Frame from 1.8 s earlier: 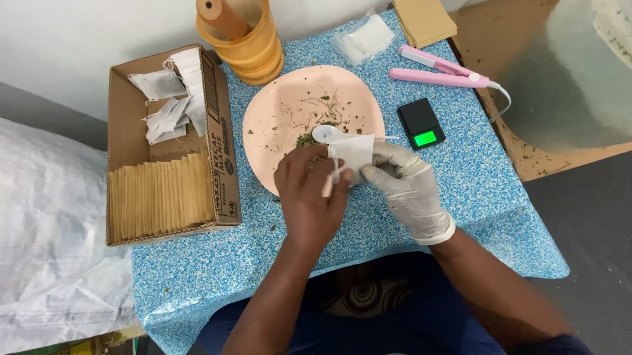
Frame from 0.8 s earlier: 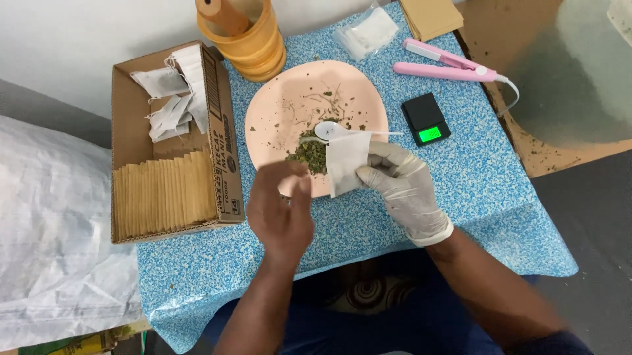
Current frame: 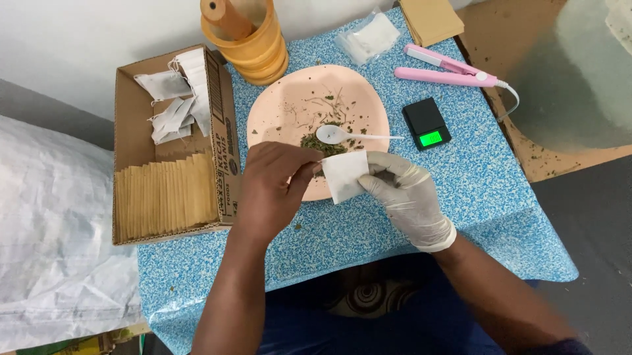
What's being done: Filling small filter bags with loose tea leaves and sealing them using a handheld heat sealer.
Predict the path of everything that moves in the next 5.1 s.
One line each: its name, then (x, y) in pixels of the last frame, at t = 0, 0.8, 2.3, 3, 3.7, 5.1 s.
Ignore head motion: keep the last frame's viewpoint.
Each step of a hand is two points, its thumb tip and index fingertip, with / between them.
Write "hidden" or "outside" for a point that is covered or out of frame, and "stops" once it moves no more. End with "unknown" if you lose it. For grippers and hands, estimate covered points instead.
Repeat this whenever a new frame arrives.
white filter bag with string: (346, 176) (341, 169) (340, 158) (440, 102) (425, 108) (425, 108)
left hand: (317, 163)/(321, 156) (319, 169)/(320, 169) (356, 174)/(318, 133) (302, 216)/(289, 196) (298, 216)/(283, 198) (273, 176)/(261, 158)
right hand: (354, 176)/(356, 159) (350, 175)/(352, 158) (350, 180)/(356, 150) (456, 117)/(454, 88) (450, 103)/(448, 90) (454, 100)/(457, 89)

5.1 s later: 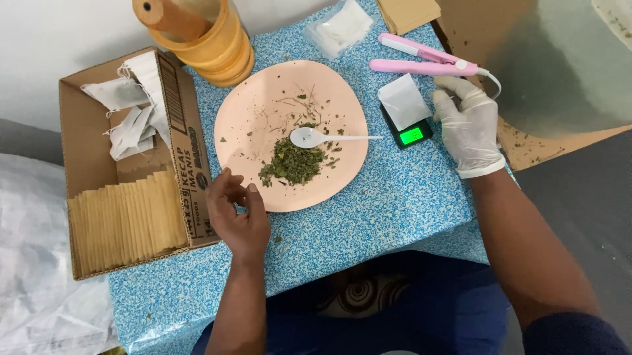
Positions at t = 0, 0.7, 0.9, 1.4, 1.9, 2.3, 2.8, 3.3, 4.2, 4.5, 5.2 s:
white filter bag with string: (404, 102) (404, 102) (404, 102) (404, 102) (404, 102) (404, 100) (404, 101) (376, 113) (241, 179) (254, 185) (257, 192)
white plastic spoon: (325, 138) (325, 138) (325, 138) (325, 138) (325, 138) (325, 138) (325, 138) (325, 138) (312, 143) (318, 136) (347, 117)
left hand: (245, 189)/(228, 172) (243, 190)/(227, 174) (244, 189)/(228, 175) (242, 189)/(227, 174) (243, 189)/(228, 173) (244, 189)/(230, 174) (242, 190)/(227, 175) (292, 193)/(278, 165) (228, 177)/(229, 173) (233, 181)/(240, 182) (237, 185)/(245, 177)
right hand: (435, 92)/(437, 80) (435, 94)/(435, 80) (434, 95)/(435, 81) (434, 94)/(434, 82) (427, 98)/(431, 82) (422, 101)/(428, 85) (426, 99)/(430, 80) (396, 119)/(413, 92) (318, 156)/(315, 140) (340, 149)/(337, 138) (373, 124)/(370, 105)

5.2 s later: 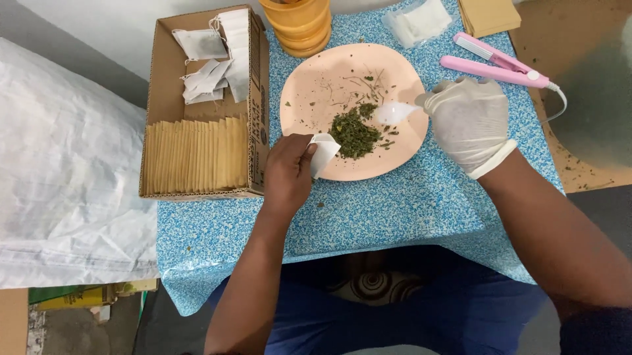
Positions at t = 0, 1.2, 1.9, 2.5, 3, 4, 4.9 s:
white filter bag with string: (324, 153) (324, 154) (321, 155) (320, 156) (323, 154) (346, 146) (347, 147)
white plastic spoon: (404, 110) (403, 107) (391, 91) (383, 118) (389, 116) (377, 117) (374, 117)
left hand: (311, 141)/(317, 136) (307, 144)/(316, 136) (307, 148)/(313, 148) (305, 144)/(313, 141) (308, 143)/(316, 140) (333, 134)/(340, 130) (334, 133)/(341, 131)
right hand: (429, 121)/(432, 103) (427, 114)/(435, 109) (445, 72)/(448, 75) (401, 112)/(396, 111) (420, 111)/(405, 109) (410, 112)/(396, 106) (405, 113)/(392, 107)

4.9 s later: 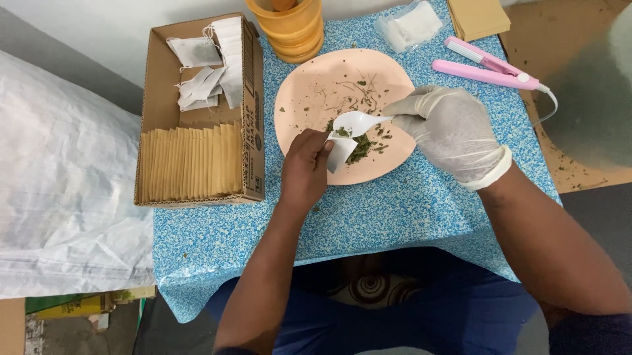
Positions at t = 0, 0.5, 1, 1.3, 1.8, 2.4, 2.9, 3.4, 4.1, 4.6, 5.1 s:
white filter bag with string: (340, 151) (323, 140) (317, 137) (339, 133) (355, 130) (349, 141) (329, 153) (313, 153) (311, 157) stops
white plastic spoon: (366, 121) (384, 113) (380, 122) (391, 125) stops
left hand: (326, 138)/(334, 135) (307, 134)/(318, 128) (300, 134)/(310, 121) (326, 135)/(323, 114) (326, 141)/(333, 126) (346, 148)/(340, 142) (328, 159)/(303, 130) (310, 164)/(284, 139) (309, 166)/(281, 147) stops
right hand: (396, 117)/(383, 111) (413, 113)/(402, 108) (396, 131)/(390, 124) (348, 138)/(354, 124) (361, 132)/(361, 126) (357, 139)/(358, 131) (471, 109)/(468, 88) (474, 114)/(472, 91) (479, 113)/(474, 89) (519, 112)/(505, 82) (515, 106)/(505, 84)

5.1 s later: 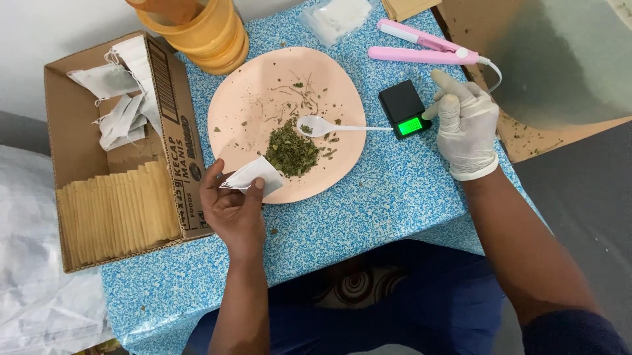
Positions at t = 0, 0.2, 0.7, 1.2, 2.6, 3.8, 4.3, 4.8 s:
white filter bag with string: (255, 177) (255, 177) (257, 175) (298, 161) (410, 86) (402, 92) stops
left hand: (255, 187)/(219, 173) (255, 188)/(219, 173) (257, 186)/(220, 171) (302, 170)/(265, 143) (275, 216)/(253, 199) (260, 170)/(235, 151) (257, 171)/(231, 153) (257, 171)/(231, 154)
right hand: (447, 93)/(434, 69) (445, 94)/(434, 71) (442, 98)/(433, 73) (379, 146)/(377, 115) (425, 98)/(430, 66) (433, 85)/(432, 66) (440, 82)/(438, 64) (441, 82)/(438, 64)

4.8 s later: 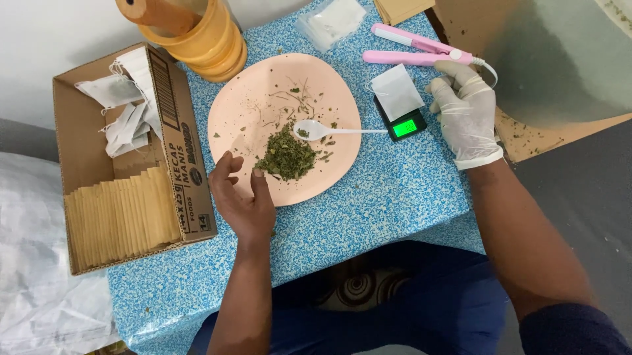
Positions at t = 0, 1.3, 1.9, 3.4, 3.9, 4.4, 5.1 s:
white filter bag with string: (397, 92) (397, 92) (396, 92) (395, 85) (285, 138) (234, 165) (235, 188)
left hand: (254, 172)/(228, 156) (255, 173)/(229, 156) (254, 172)/(230, 156) (248, 176)/(232, 161) (272, 153)/(259, 130) (219, 168)/(223, 177) (224, 189)/(228, 197)
right hand: (435, 82)/(431, 63) (430, 85)/(428, 68) (415, 91)/(419, 71) (419, 91)/(424, 63) (311, 152)/(321, 115) (330, 137)/(327, 122) (417, 104)/(396, 102)

